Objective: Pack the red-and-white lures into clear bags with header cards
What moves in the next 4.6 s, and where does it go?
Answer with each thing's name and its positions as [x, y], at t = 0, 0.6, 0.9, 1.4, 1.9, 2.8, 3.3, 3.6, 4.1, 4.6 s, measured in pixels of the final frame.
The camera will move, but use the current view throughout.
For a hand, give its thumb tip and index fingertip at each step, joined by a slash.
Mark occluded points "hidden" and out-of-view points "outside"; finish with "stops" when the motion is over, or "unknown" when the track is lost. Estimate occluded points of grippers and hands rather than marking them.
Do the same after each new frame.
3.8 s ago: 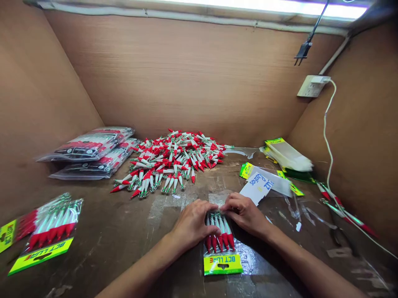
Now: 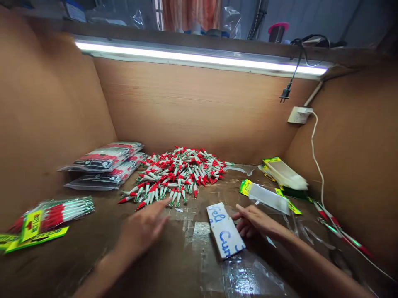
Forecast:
white card sleeve with blue lettering: [225, 230] [210, 225] [200, 232] [202, 219] [202, 212] [198, 202] [198, 205] [200, 209] [205, 218] [204, 222]
red-and-white lure: hidden [217, 162] [215, 162] [230, 182] [225, 211] [201, 209] [201, 212] [203, 217] [210, 227] [214, 233]
red-and-white lure: hidden hidden hidden [222, 196] [222, 196] [214, 230] [220, 239] [222, 214] [217, 216] [214, 228]
left hand: [167, 214]/[170, 198] [217, 263]/[218, 233] [194, 248]/[202, 213] [197, 232]/[203, 204] [197, 225]/[203, 197] [193, 212]/[198, 191] [193, 217]/[199, 193] [194, 221]/[201, 196] [201, 232]/[208, 203] [205, 240]/[210, 207]
right hand: [240, 204]/[236, 218] [215, 162]/[215, 163] [212, 162]/[214, 161] [232, 185]/[232, 185] [233, 212]/[231, 211] [224, 219]/[222, 222] [226, 237]/[223, 233] [226, 214]/[225, 218] [226, 218]/[222, 217] [216, 225]/[213, 226]

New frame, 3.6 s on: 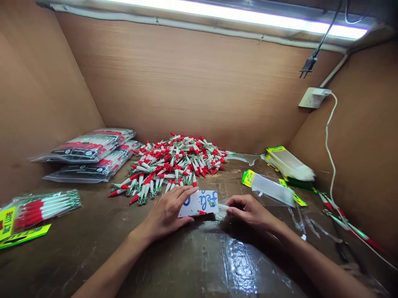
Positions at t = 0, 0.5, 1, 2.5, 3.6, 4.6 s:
white card sleeve with blue lettering: [198, 204] [204, 214] [202, 218] stops
red-and-white lure: [201, 213] [209, 224] [214, 231] [212, 230] stops
red-and-white lure: [221, 207] [216, 210] [213, 222] [212, 220] stops
red-and-white lure: hidden hidden hidden hidden [233, 149] [232, 174]
left hand: [191, 217]/[199, 190] [199, 229]/[207, 198] [204, 237]/[210, 201] [204, 240]/[210, 203] [199, 240]/[208, 203] [200, 241]/[205, 198]
right hand: [228, 210]/[226, 212] [227, 213]/[223, 212] [215, 220]/[212, 221] [215, 179]/[215, 181] [237, 149]/[235, 147] [240, 178]/[238, 173]

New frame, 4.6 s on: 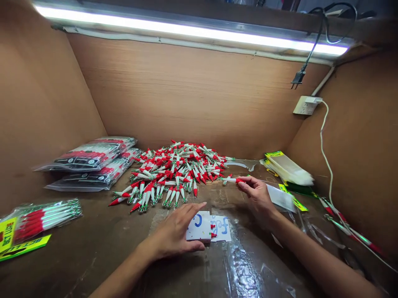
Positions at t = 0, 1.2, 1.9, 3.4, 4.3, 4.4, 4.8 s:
red-and-white lure: [233, 180] [216, 214] [214, 221] [214, 221] [213, 224] stops
red-and-white lure: hidden [227, 180] [228, 180] [222, 213] [213, 218] stops
right hand: [240, 184]/[238, 179] [223, 214]/[222, 215] [230, 191]/[224, 188] [229, 211]/[227, 211] [213, 216]/[212, 217] [217, 190]/[216, 193] [217, 168]/[219, 171]

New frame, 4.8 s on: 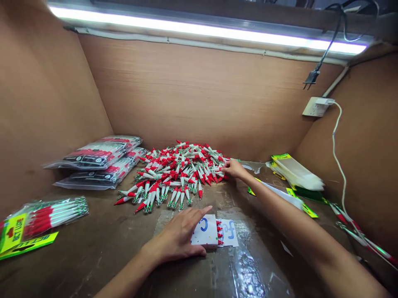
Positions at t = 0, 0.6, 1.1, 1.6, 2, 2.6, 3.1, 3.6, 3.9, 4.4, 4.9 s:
white card sleeve with blue lettering: [211, 231] [212, 232] [212, 231] [215, 233] [214, 233] [217, 235] [216, 233] [218, 234] [218, 235] [219, 234] [223, 229]
red-and-white lure: [220, 243] [220, 244] [221, 244] [224, 245] [223, 246] [227, 250] [225, 246] [228, 249] [227, 250] [229, 247] [234, 242]
red-and-white lure: [220, 235] [220, 237] [221, 237] [224, 238] [223, 240] [227, 242] [225, 239] [228, 242] [228, 242] [229, 239] [233, 235]
red-and-white lure: [220, 228] [219, 229] [220, 230] [223, 231] [223, 233] [227, 236] [224, 232] [228, 234] [228, 234] [228, 232] [231, 229]
red-and-white lure: [219, 223] [219, 224] [220, 224] [225, 226] [224, 228] [228, 229] [225, 226] [228, 228] [229, 228] [230, 227] [233, 225]
red-and-white lure: [223, 167] [227, 168] [231, 193] [233, 217] [231, 218] [225, 221] [222, 221] [226, 223] [226, 222] [226, 222] [229, 218]
left hand: [205, 257]/[212, 208] [204, 255]/[211, 209] [205, 255]/[213, 209] [208, 256]/[214, 208] [209, 256]/[215, 208] [212, 259]/[218, 211] [211, 255]/[217, 210] [211, 256]/[216, 225] [210, 254]/[217, 223] [213, 253]/[220, 223] [216, 247]/[218, 210]
right hand: [222, 169]/[224, 172] [232, 169]/[231, 171] [243, 195]/[240, 198] [243, 215]/[242, 219] [241, 216]/[240, 219] [228, 221]/[228, 224] [225, 222]/[226, 220] [227, 218]/[228, 220] [228, 223]/[228, 223] [242, 201]/[239, 198] [268, 193]/[268, 197]

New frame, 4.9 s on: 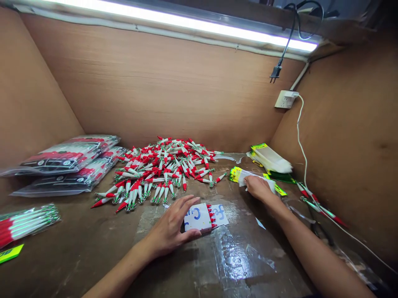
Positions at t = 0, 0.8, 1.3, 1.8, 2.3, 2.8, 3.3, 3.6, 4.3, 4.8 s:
white card sleeve with blue lettering: [204, 217] [204, 219] [204, 219] [204, 219] [195, 221] [210, 216] [212, 214] [215, 216] [212, 230] [210, 221]
clear bag with yellow header card: [250, 179] [200, 209] [189, 206] [189, 206] [163, 222] [150, 234] [157, 233] [155, 232] [155, 233] [152, 228]
left hand: [198, 233]/[199, 200] [202, 220]/[200, 208] [183, 199]/[182, 196] [184, 199]/[183, 196] [165, 212]/[166, 209] [160, 244]/[169, 222] [184, 232]/[182, 224] [181, 227]/[181, 234] [187, 239]/[195, 227] [186, 238]/[195, 228]
right hand: [247, 181]/[247, 185] [210, 206]/[205, 215] [212, 202]/[217, 209] [209, 206]/[209, 210] [193, 218]/[188, 207] [180, 245]/[183, 215] [207, 245]/[201, 243] [218, 251]/[217, 241] [224, 245]/[210, 211] [218, 235]/[210, 204]

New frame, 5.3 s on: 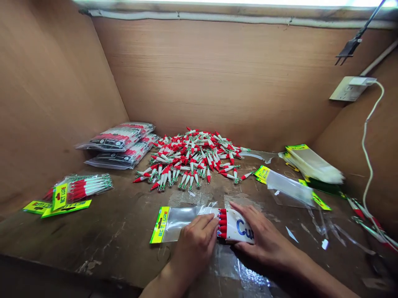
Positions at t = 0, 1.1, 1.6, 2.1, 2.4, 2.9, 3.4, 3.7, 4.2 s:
white card sleeve with blue lettering: [234, 225] [231, 232] [229, 230] [237, 198] [221, 183] [212, 175] [264, 163] [301, 211] [301, 211]
clear bag with yellow header card: [180, 224] [188, 218] [194, 219] [221, 216] [217, 207] [212, 207] [219, 216] [225, 222] [227, 229]
left hand: [215, 229]/[223, 220] [226, 251]/[230, 220] [212, 249]/[219, 211] [251, 231]/[246, 184] [236, 195]/[234, 183] [230, 195]/[228, 183] [220, 199]/[225, 169] [217, 194]/[224, 169] [217, 178]/[235, 180]
right hand: [242, 243]/[233, 205] [232, 251]/[224, 218] [236, 253]/[231, 226] [234, 203]/[248, 196] [199, 171]/[206, 158] [196, 161]/[200, 154] [268, 147]/[266, 146] [257, 190]/[254, 180] [223, 205]/[219, 196]

